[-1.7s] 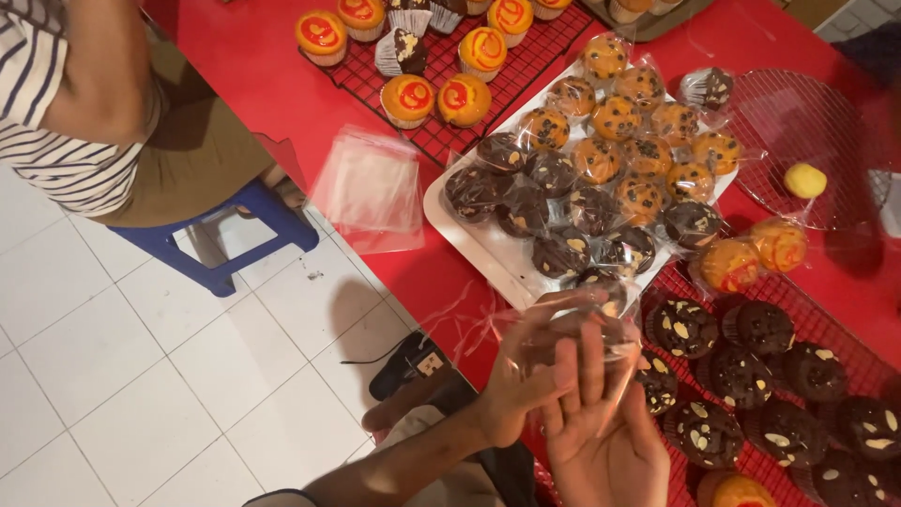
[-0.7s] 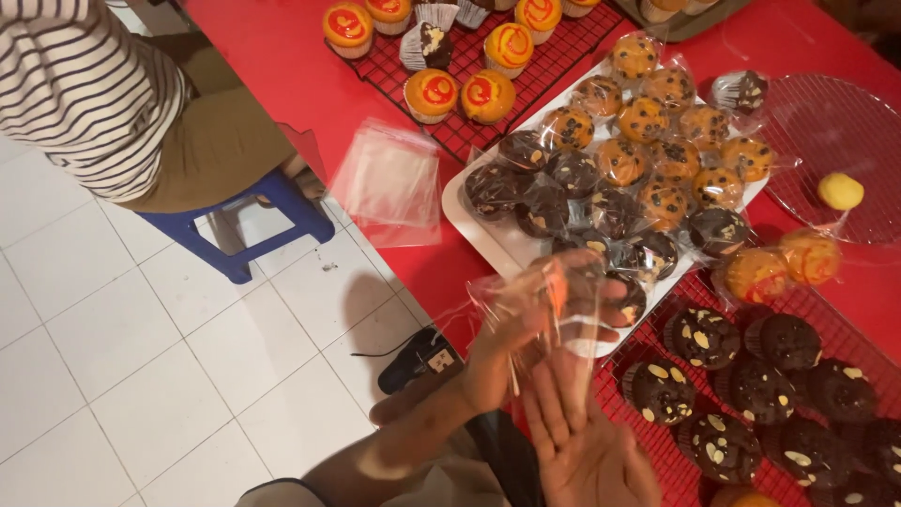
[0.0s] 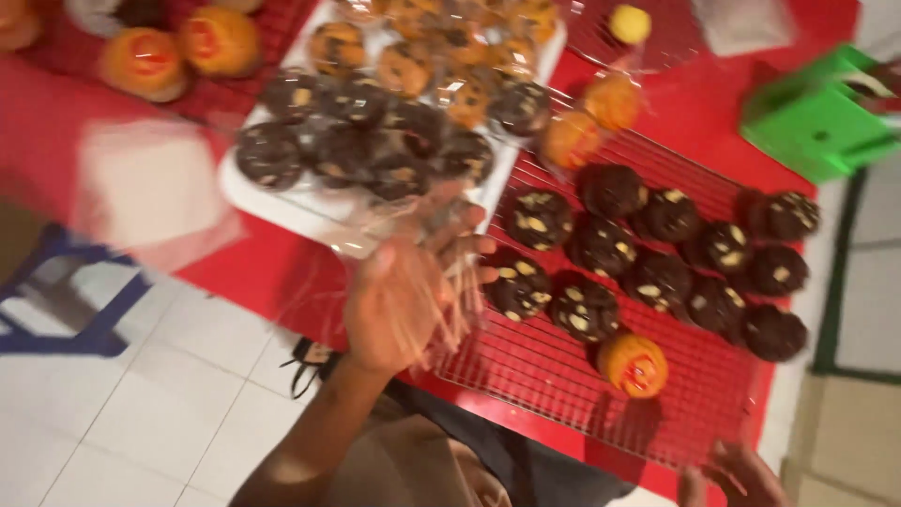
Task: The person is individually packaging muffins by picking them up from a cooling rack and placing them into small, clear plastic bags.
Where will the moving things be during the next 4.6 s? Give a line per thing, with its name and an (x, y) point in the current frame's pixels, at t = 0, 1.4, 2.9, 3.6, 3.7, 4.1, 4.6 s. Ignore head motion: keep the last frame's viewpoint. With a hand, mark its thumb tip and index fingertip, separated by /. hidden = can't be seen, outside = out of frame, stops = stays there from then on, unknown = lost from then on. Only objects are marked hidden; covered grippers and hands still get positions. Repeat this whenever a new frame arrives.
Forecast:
clear plastic bag: (420, 282) (518, 274) (545, 299) (605, 307) (612, 308) (614, 314) (632, 313)
orange muffin with red swirl: (632, 366) (568, 407) (577, 446) (589, 406) (593, 405) (602, 415) (616, 434)
left hand: (392, 246)/(454, 188) (488, 233)/(552, 190) (518, 269)/(597, 221) (568, 344)/(550, 265) (552, 360)/(518, 296) (542, 382)/(558, 362) (559, 379)/(562, 360)
right hand: (688, 466)/(743, 437) (574, 412)/(609, 371) (637, 403)/(544, 380) (642, 405)/(589, 356) (645, 405)/(595, 359) (657, 412)/(612, 366) (672, 436)/(594, 385)

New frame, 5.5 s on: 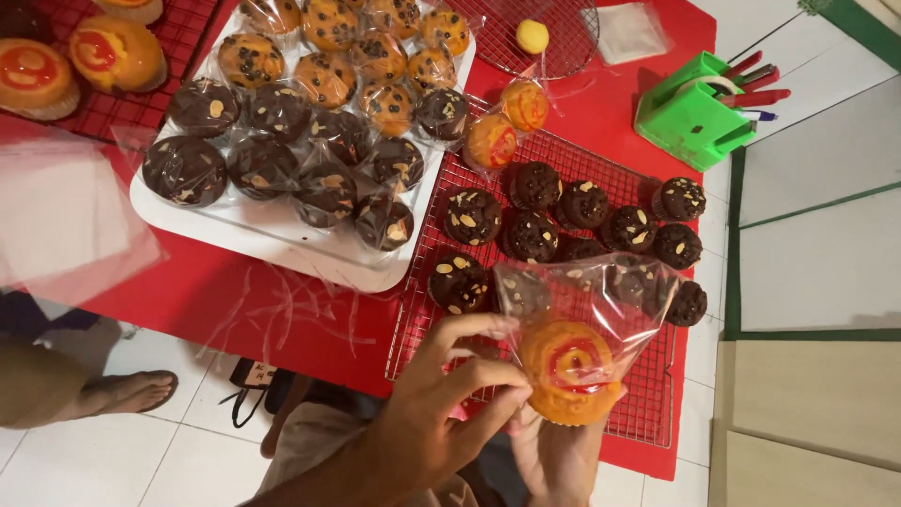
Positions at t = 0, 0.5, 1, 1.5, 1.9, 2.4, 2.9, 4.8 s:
clear plastic bag: (580, 324) (600, 288) (616, 292) (606, 304) (617, 309) (603, 302) (627, 298) (650, 311)
orange muffin with red swirl: (569, 372) (571, 372) (583, 386) (588, 385) (584, 399) (591, 390) (591, 368) (601, 379)
left hand: (518, 391)/(521, 377) (517, 354)/(532, 362) (557, 350)/(550, 339) (577, 377)/(569, 373) (581, 390)/(576, 377) (601, 398)/(595, 393) (580, 388)/(580, 388) (534, 388)/(548, 362)
right hand: (610, 386)/(541, 342) (625, 409)/(529, 349) (634, 418)/(553, 356) (631, 440)/(558, 334) (613, 441)/(555, 361) (628, 432)/(570, 382) (617, 415)/(581, 361) unknown

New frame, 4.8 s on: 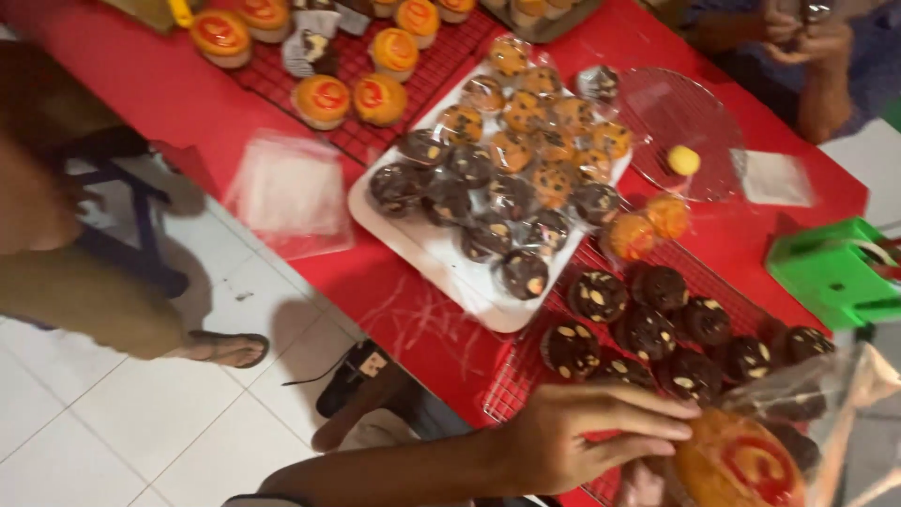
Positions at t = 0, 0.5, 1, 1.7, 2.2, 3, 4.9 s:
clear plastic bag: (802, 415) (743, 394) (733, 389) (699, 389) (705, 381) (715, 385) (718, 400)
orange muffin with red swirl: (739, 462) (712, 441) (687, 422) (653, 419) (671, 418) (692, 422) (705, 427)
left hand: (666, 451)/(686, 431) (666, 463)/(667, 392) (725, 481)/(719, 380) (702, 456)/(693, 369) (704, 435)/(699, 363) (715, 477)/(713, 360) outside/(726, 376)

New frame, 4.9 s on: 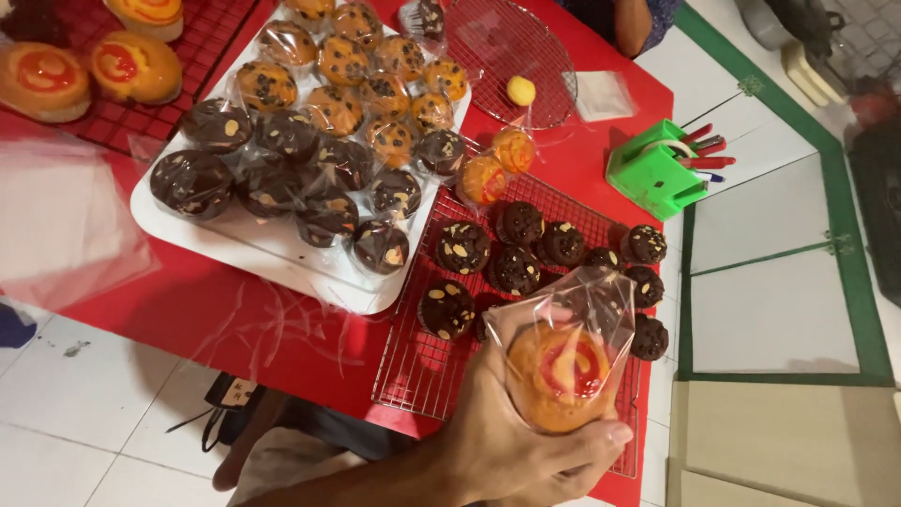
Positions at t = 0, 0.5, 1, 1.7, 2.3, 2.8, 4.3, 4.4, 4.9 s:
clear plastic bag: (566, 345) (589, 355) (581, 358) (575, 357) (590, 372) (588, 369) (588, 378) (590, 383) (584, 389)
orange muffin with red swirl: (559, 376) (580, 379) (581, 385) (572, 379) (585, 388) (582, 383) (579, 387) stops
left hand: (620, 439)/(571, 318) (629, 452)/(591, 322) (632, 452)/(606, 346) (621, 455)/(609, 353) (636, 456)/(622, 383) (633, 447)/(624, 371) (634, 456)/(615, 373) (636, 458)/(613, 376) (624, 454)/(606, 375)

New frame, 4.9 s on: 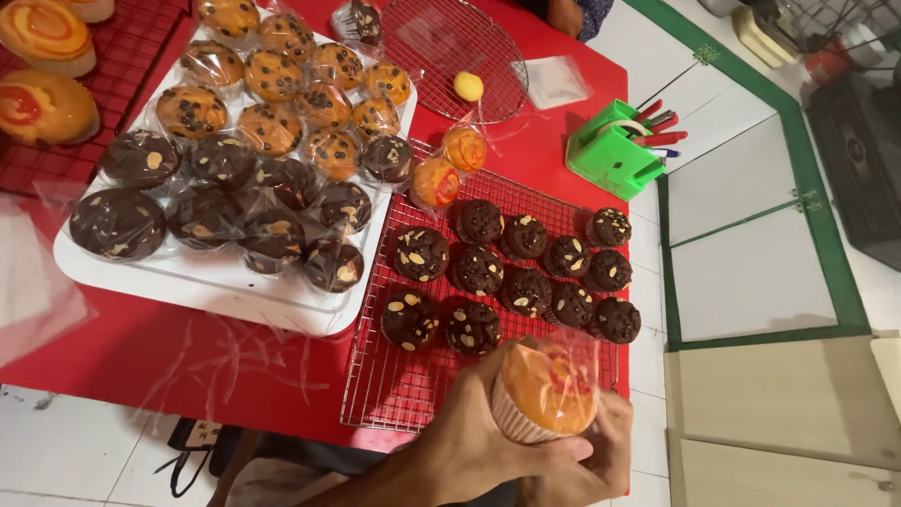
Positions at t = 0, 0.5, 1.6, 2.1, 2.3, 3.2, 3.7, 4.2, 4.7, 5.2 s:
clear plastic bag: (549, 386) (538, 374) (540, 382) (516, 358) (507, 337) (524, 383) (506, 369) (517, 365) (525, 369) (531, 381)
orange muffin with red swirl: (543, 392) (534, 383) (537, 387) (515, 361) (505, 341) (522, 388) (503, 374) (512, 371) (518, 373) (527, 384)
left hand: (585, 453)/(566, 370) (586, 437)/(551, 341) (589, 440)/(555, 370) (567, 408)/(532, 333) (557, 390)/(524, 338) (570, 444)/(544, 371) (554, 442)/(536, 354) (562, 433)/(526, 331) (564, 434)/(528, 329) (572, 449)/(531, 333)

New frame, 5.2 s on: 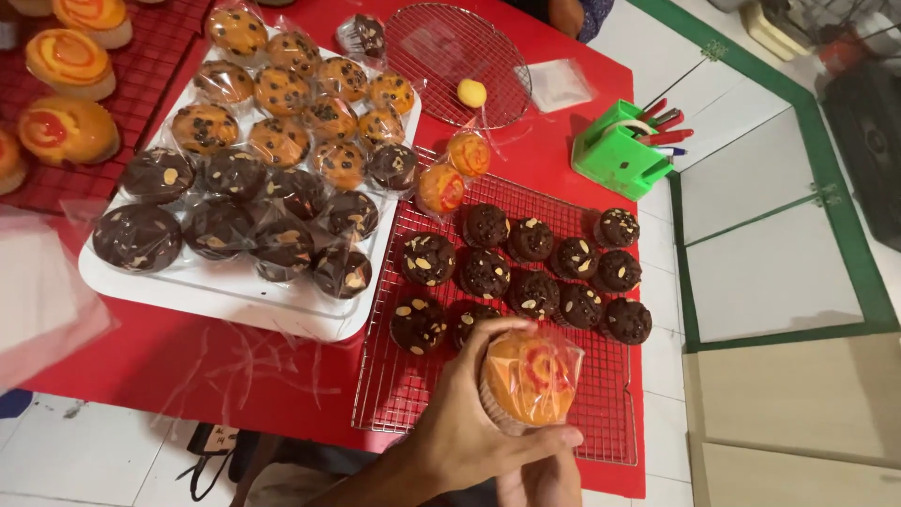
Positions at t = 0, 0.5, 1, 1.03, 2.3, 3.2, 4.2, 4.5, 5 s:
clear plastic bag: (532, 376) (537, 382) (531, 381) (532, 381) (539, 365) (555, 386) (573, 400) stops
orange muffin with red swirl: (528, 379) (531, 383) (524, 382) (523, 382) (533, 366) (567, 374) (588, 387) stops
left hand: (573, 442)/(532, 329) (580, 441)/(534, 329) (562, 446)/(538, 336) (564, 448)/(538, 337) (577, 423)/(536, 332) (492, 439)/(492, 409) (492, 429)/(502, 415) (492, 431)/(503, 426) (489, 451)/(501, 432)

